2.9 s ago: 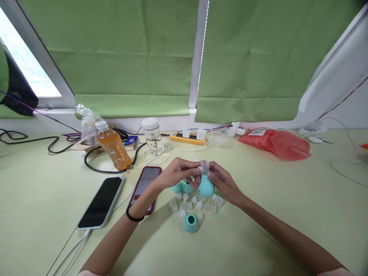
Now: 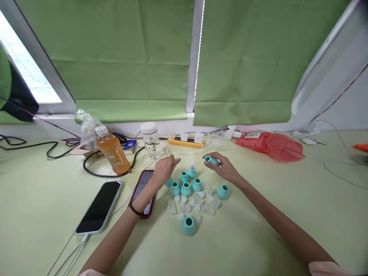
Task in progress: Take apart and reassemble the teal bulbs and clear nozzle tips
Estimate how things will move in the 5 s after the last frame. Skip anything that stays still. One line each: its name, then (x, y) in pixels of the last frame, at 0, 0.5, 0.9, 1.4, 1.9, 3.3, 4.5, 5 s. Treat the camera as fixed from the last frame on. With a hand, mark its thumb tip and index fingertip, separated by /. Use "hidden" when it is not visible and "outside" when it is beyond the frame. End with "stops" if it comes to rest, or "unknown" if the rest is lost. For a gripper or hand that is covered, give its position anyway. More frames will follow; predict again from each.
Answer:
teal bulb: (212, 161) (206, 175) (205, 179) stops
teal bulb: (192, 172) (192, 172) (195, 166) (210, 169) (210, 169) (212, 175) (214, 174) (218, 165)
clear plastic nozzle tube: (193, 164) (193, 164) (193, 159) (198, 162) (200, 161) (206, 164) (206, 162) (212, 157)
left hand: (179, 161)/(174, 164) (181, 164)/(180, 161) (198, 159)/(197, 159) (191, 158)/(192, 155) (186, 166)/(190, 168) (199, 162)/(201, 164) (201, 160)/(202, 162) (192, 161)/(195, 165)
right hand: (206, 163)/(204, 160) (204, 176)/(201, 171) (203, 168)/(202, 157) (204, 168)/(206, 173) (205, 168)/(205, 170) (212, 166)/(203, 168) (213, 161)/(203, 167) (214, 165)/(213, 157)

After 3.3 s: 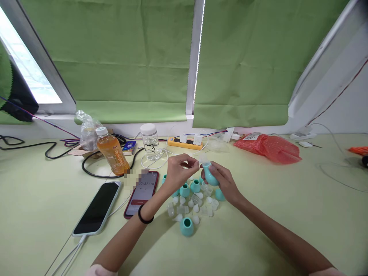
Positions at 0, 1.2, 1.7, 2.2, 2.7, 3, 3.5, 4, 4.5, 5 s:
teal bulb: (210, 176) (212, 175) (217, 166) (212, 181) (214, 181) (214, 186) (219, 185) (215, 169) (217, 178) (218, 178)
clear plastic nozzle tube: (205, 165) (205, 163) (211, 158) (198, 170) (199, 171) (199, 177) (193, 166) (172, 170) hidden hidden
left hand: (198, 163)/(200, 165) (200, 161)/(201, 164) (191, 162)/(194, 166) (189, 174)/(188, 177) (190, 155)/(193, 166) (204, 169)/(190, 178) (194, 159)/(185, 171) (172, 174)/(173, 170) (178, 175)/(177, 174) (188, 183)/(187, 179)
right hand: (210, 167)/(202, 169) (211, 163)/(201, 168) (212, 166)/(211, 159) (206, 169)/(200, 180) (206, 170)/(204, 183) (204, 173)/(202, 188) (212, 178)/(209, 187) (213, 168)/(213, 167) (215, 177)/(213, 172) (204, 217)/(196, 207)

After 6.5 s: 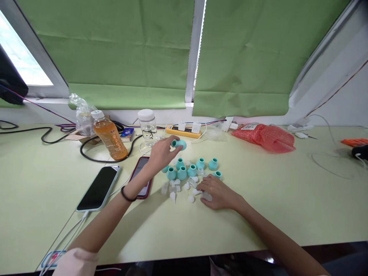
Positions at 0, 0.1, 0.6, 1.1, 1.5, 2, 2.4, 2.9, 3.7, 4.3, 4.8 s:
teal bulb: (179, 144) (180, 144) (188, 154) stops
clear plastic nozzle tube: (206, 196) (206, 196) (204, 193) (196, 205) (192, 198) (192, 199) (192, 198) (192, 198) (191, 198) stops
left hand: (180, 150)/(177, 145) (183, 146)/(181, 141) (188, 152)/(188, 152) (183, 198)/(186, 198) (184, 194)/(186, 197) (189, 200)/(189, 189) (189, 200)/(191, 190) (184, 199)/(192, 190) (184, 200)/(191, 192) (186, 200)/(192, 193) (187, 198)/(190, 195)
right hand: (203, 199)/(199, 193) (203, 198)/(198, 193) (203, 198)/(199, 192) (201, 211)/(201, 205) (193, 203)/(192, 202) (191, 205)/(191, 197) (192, 204)/(195, 195) stops

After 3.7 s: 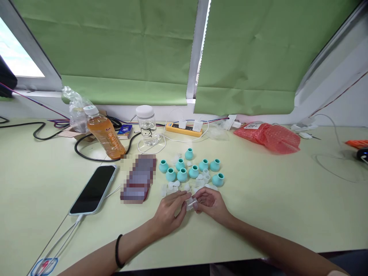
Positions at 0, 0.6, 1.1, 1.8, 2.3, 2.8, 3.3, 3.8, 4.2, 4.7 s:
teal bulb: (218, 179) (218, 179) (218, 179) (218, 179) (218, 179) (218, 179) (218, 179) (223, 184) (208, 208) (207, 207)
left hand: (184, 205)/(193, 197) (187, 206)/(193, 198) (188, 203)/(191, 200) (189, 209)/(192, 195) (188, 204)/(184, 194) (194, 210)/(198, 213) (188, 209)/(192, 200) (187, 197)/(196, 194) (188, 198)/(187, 198) (188, 203)/(189, 189)
right hand: (195, 208)/(196, 200) (195, 208)/(196, 200) (195, 210)/(196, 202) (197, 208)/(197, 198) (197, 210)/(196, 202) (197, 216)/(197, 210) (219, 179)/(223, 175) (221, 186)/(227, 184) (208, 213)/(210, 202) (200, 210)/(200, 201)

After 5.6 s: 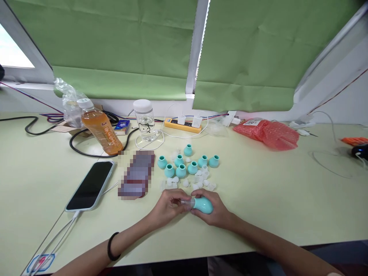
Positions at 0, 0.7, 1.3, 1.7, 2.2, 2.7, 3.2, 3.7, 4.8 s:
teal bulb: (204, 205) (203, 204) (203, 205) (204, 205) (205, 206) (205, 205) (208, 200) (209, 199) (208, 203)
clear plastic nozzle tube: (188, 202) (190, 203) (191, 205) hidden hidden hidden (194, 199) stops
white nozzle tip: hidden hidden (175, 193) (175, 193) (175, 193) (175, 193) (178, 192) (181, 192) (186, 193)
left hand: (192, 207)/(194, 205) (191, 209)/(198, 206) (189, 214)/(198, 207) (187, 216)/(200, 207) (188, 223)/(196, 213) (189, 220)/(198, 213) (175, 198)/(180, 194) (183, 193)/(184, 193) (185, 195)/(187, 192)
right hand: (194, 213)/(193, 198) (193, 215)/(191, 198) (195, 218)/(191, 200) (195, 218)/(193, 204) (197, 221)/(195, 208) (196, 220)/(194, 207) (197, 207)/(196, 198) (197, 204)/(196, 196) (197, 204)/(194, 195)

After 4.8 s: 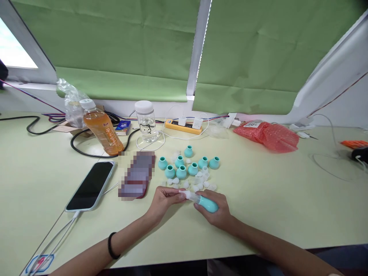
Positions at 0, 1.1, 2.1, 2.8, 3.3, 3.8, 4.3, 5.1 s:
teal bulb: (209, 205) (210, 206) (220, 171) stops
clear plastic nozzle tube: (194, 198) (196, 200) (225, 166) stops
white nozzle tip: (186, 194) (188, 197) (228, 162) stops
clear plastic nozzle tube: (212, 187) (212, 187) (212, 187) (212, 187) (212, 188) (211, 192) (198, 201) (195, 199)
left hand: (186, 196)/(187, 193) (187, 199)/(189, 192) (180, 195)/(185, 188) (189, 202)/(193, 187) (183, 193)/(188, 188) (183, 193)/(186, 191) (187, 200)/(192, 195) (190, 201)/(195, 195)
right hand: (197, 205)/(195, 196) (199, 207)/(195, 197) (221, 167)/(222, 164) (213, 187)/(214, 181) (212, 191)/(209, 185) (210, 195)/(208, 194) (197, 208)/(198, 197) (194, 206)/(194, 194)

